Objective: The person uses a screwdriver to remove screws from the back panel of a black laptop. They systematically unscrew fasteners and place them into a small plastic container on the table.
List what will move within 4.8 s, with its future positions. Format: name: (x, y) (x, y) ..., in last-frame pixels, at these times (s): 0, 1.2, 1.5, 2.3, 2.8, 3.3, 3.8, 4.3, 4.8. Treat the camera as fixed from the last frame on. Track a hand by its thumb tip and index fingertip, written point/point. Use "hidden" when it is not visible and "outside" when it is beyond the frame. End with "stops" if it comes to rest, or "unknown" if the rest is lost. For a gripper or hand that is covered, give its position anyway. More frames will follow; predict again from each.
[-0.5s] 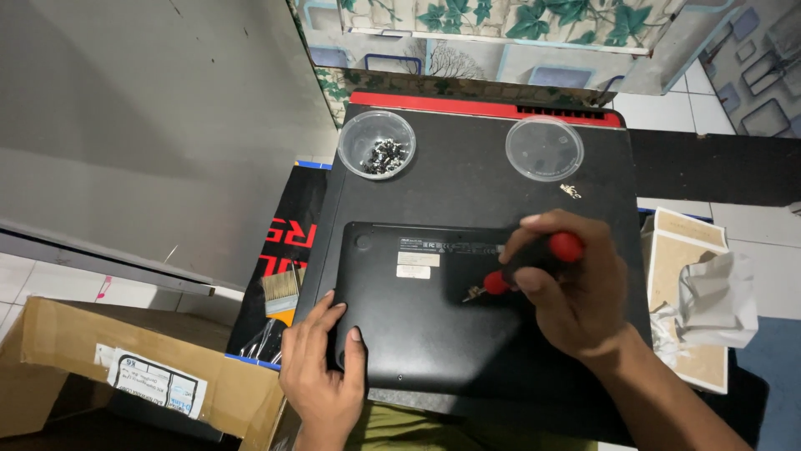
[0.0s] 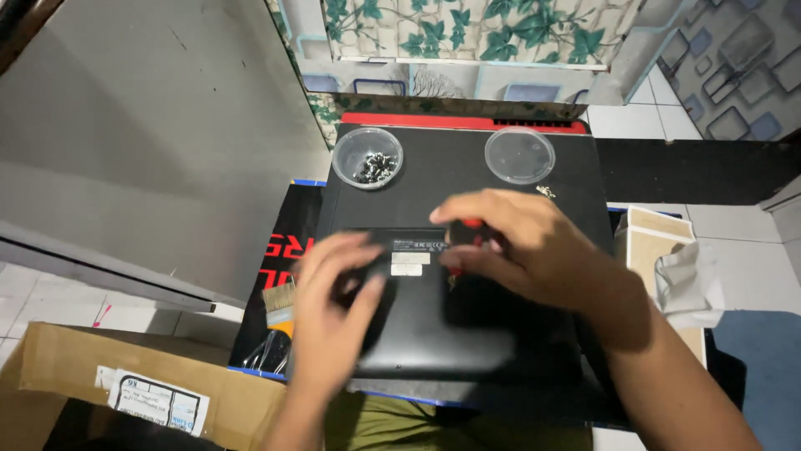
red and black screwdriver: (463, 244) (465, 258) (464, 252) (478, 235) stops
left hand: (378, 277)/(378, 255) (469, 266)/(451, 268) (471, 275)/(446, 266) (465, 256)/(441, 241) (467, 274)/(466, 255) (470, 275)/(455, 251) (478, 267)/(462, 263) (485, 273)/(481, 256) (476, 275)/(473, 264)
right hand: (451, 262)/(439, 219) (469, 243)/(437, 235) (477, 241)/(436, 235) (445, 240)/(461, 194) (443, 247)/(457, 193) (472, 233)/(473, 182) (476, 232)/(471, 185) (469, 240)/(459, 192) (442, 244)/(464, 191)

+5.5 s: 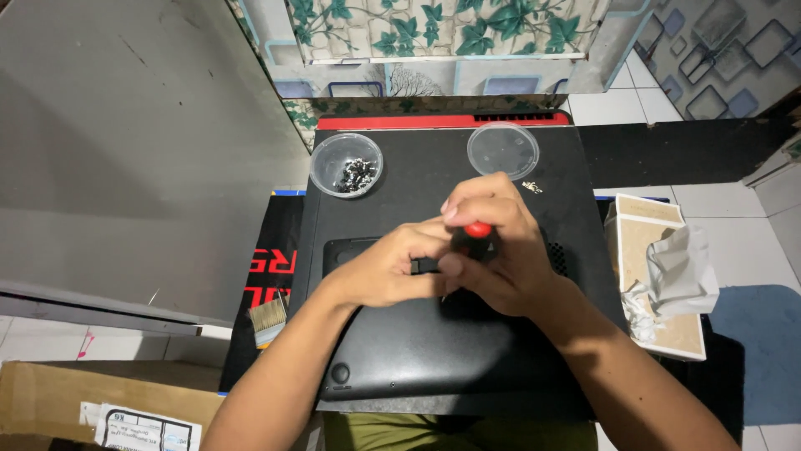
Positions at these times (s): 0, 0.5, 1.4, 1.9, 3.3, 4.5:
red and black screwdriver: (468, 249) (458, 250) (460, 245) (468, 259) (450, 252) (451, 252)
left hand: (466, 286)/(456, 283) (459, 290)/(456, 276) (437, 249)/(434, 244) (443, 247)/(449, 247) (445, 253)/(447, 246) (444, 255)/(446, 248)
right hand: (443, 264)/(451, 215) (462, 245)/(447, 208) (478, 223)/(456, 195) (478, 273)/(459, 234) (442, 263)/(434, 208) (478, 232)/(442, 211)

